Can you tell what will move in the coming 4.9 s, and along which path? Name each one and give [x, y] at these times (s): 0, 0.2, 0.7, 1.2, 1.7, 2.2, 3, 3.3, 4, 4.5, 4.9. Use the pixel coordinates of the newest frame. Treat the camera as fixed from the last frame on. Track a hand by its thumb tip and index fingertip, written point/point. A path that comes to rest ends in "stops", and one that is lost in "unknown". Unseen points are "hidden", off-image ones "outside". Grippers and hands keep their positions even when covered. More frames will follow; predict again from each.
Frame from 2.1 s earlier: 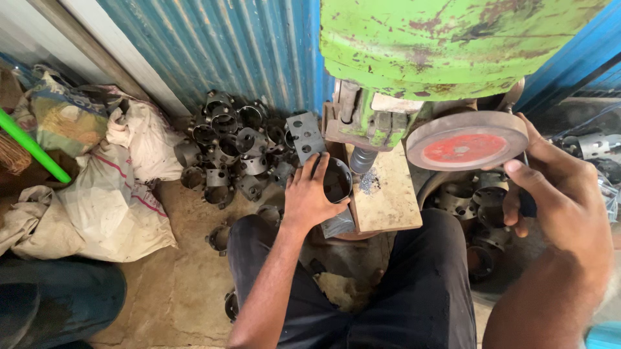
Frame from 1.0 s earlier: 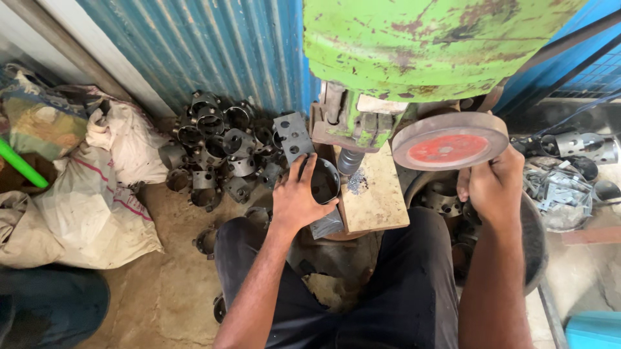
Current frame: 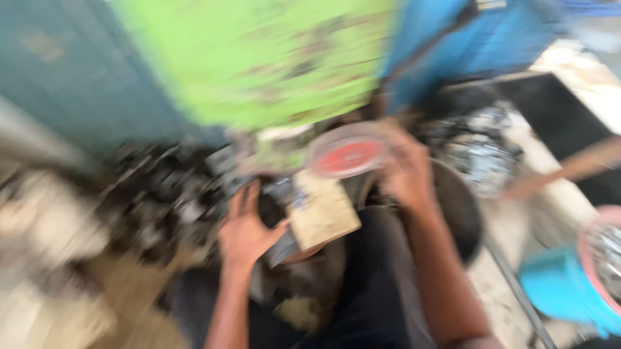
metal ring with studs: [268, 213] [263, 209] [265, 210] [266, 207] [266, 207] [266, 207] [265, 206] [266, 207] [254, 208] [265, 202] [265, 203]
drill press feed lever: [381, 97] [368, 99] [374, 98] [381, 96] [385, 98] [390, 96] [386, 93] [384, 92] [379, 98] stops
left hand: [284, 224]/[253, 184] [284, 221]/[253, 182] [283, 225]/[249, 183] [283, 226]/[252, 182] [283, 225]/[251, 182] [283, 224]/[250, 183] [282, 224]/[252, 182] [282, 224]/[252, 182] [274, 218]/[227, 190] [285, 222]/[247, 182] [284, 222]/[247, 184]
right hand: [388, 149]/[378, 128] [372, 140]/[371, 123] [381, 155]/[376, 126] [385, 142]/[372, 130] [391, 141]/[375, 136] [388, 140]/[378, 147] [387, 138]/[376, 147] [383, 138]/[374, 145] [455, 77]/[436, 78] [446, 91]/[431, 91] [419, 136]/[413, 121]

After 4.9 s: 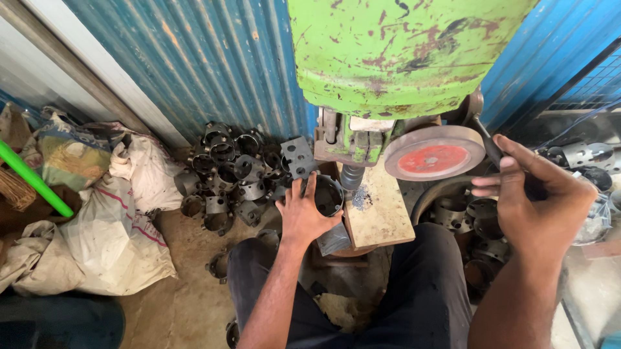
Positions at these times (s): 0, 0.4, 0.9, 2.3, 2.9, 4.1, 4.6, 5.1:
drill press feed lever: [473, 110] [473, 110] [476, 106] [473, 107] [462, 110] [440, 108] stops
left hand: [339, 217]/[311, 174] [339, 216]/[312, 172] [340, 216]/[313, 172] [339, 216]/[313, 172] [338, 217]/[312, 173] [354, 209]/[356, 155] [344, 210]/[348, 155] [345, 210]/[343, 156]
right hand: [509, 153]/[504, 137] [506, 159]/[502, 145] [473, 174]/[478, 160] [464, 160]/[456, 153] [461, 169]/[475, 126] [438, 156]/[437, 131] [446, 150]/[439, 128] [447, 150]/[440, 127]

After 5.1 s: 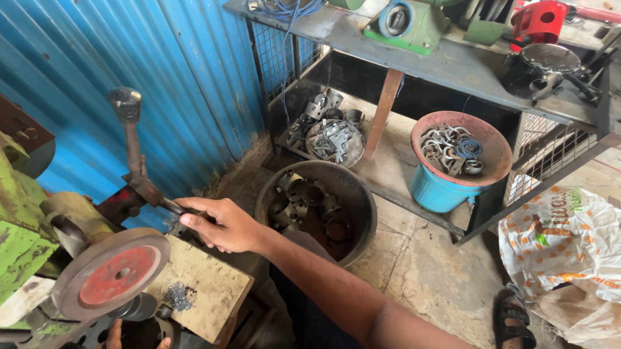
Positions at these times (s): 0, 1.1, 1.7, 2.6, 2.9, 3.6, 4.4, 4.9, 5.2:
metal ring with studs: [142, 334] [143, 341] [145, 336] [145, 332] [147, 330] stops
drill press feed lever: [145, 189] [149, 183] [156, 180] [180, 164] [143, 191] [168, 172] stops
left hand: [182, 319]/[129, 283] [171, 340]/[118, 316] [176, 338]/[120, 315] [184, 329]/[112, 321] [180, 331]/[120, 319] stops
right hand: [182, 217]/[167, 199] [190, 211]/[176, 194] [200, 221]/[192, 197] [221, 119]/[217, 122] [182, 170]/[178, 156] [213, 213]/[176, 203] [219, 196]/[188, 193] [219, 201]/[178, 178] [216, 212]/[178, 178]

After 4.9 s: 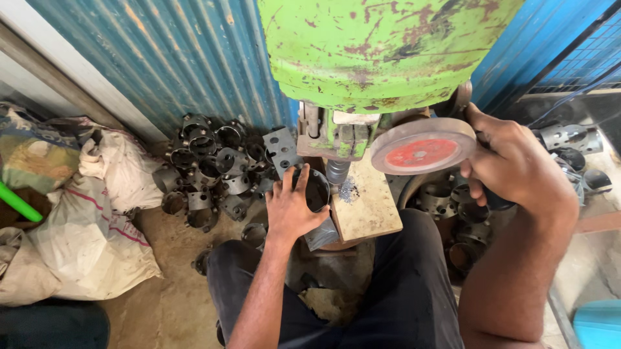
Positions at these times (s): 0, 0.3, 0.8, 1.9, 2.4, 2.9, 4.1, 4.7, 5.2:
right hand: [482, 156]/[462, 106] [459, 161]/[458, 106] [454, 156]/[438, 122] [453, 138]/[438, 145] [453, 140]/[439, 144] [458, 140]/[438, 143] [443, 133]/[428, 130] [534, 87]/[518, 88] [504, 127]/[500, 118]

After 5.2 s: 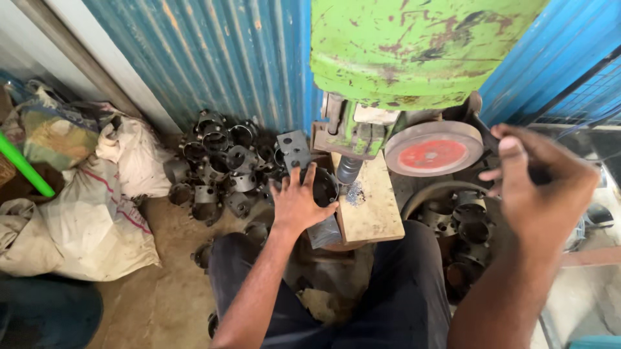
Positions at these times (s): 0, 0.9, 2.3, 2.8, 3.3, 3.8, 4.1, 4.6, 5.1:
left hand: [334, 208]/[310, 163] [335, 205]/[310, 164] [331, 191]/[311, 164] [333, 211]/[313, 167] stops
right hand: [510, 140]/[507, 132] [490, 172]/[485, 154] [461, 155]/[443, 161] [462, 155]/[443, 159] [460, 155]/[467, 129] [458, 157]/[444, 161] [458, 163]/[445, 165] [457, 162]/[445, 167] [492, 172]/[481, 162]

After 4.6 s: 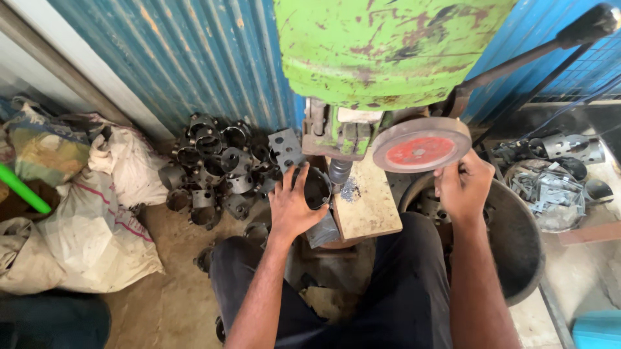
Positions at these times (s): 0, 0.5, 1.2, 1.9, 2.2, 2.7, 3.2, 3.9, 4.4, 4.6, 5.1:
metal ring with studs: hidden hidden hidden [462, 205] [462, 205] [450, 201] [406, 206] [301, 217] [301, 217] [301, 217] [297, 219]
drill press feed lever: [459, 99] [465, 100] [464, 107] [452, 98] [380, 105] [435, 102] [464, 93] [462, 91] [462, 99] stops
left hand: [325, 208]/[306, 163] [329, 208]/[307, 161] [218, 156]/[186, 148] [456, 192]/[435, 158] [375, 169]/[378, 181] [460, 211]/[446, 183] [549, 233]/[526, 182] [539, 220]/[514, 172] [525, 255]/[495, 192] [368, 265]/[359, 216] [290, 198]/[291, 196]
right hand: [450, 151]/[439, 158] [485, 161]/[473, 151] [530, 140]/[517, 135] [479, 245]/[489, 219] [451, 220]/[463, 200] [437, 215]/[441, 212] [442, 243]/[445, 236] [339, 238]/[334, 227] [462, 184]/[485, 171] [493, 159]/[524, 146] [526, 114]/[513, 112]

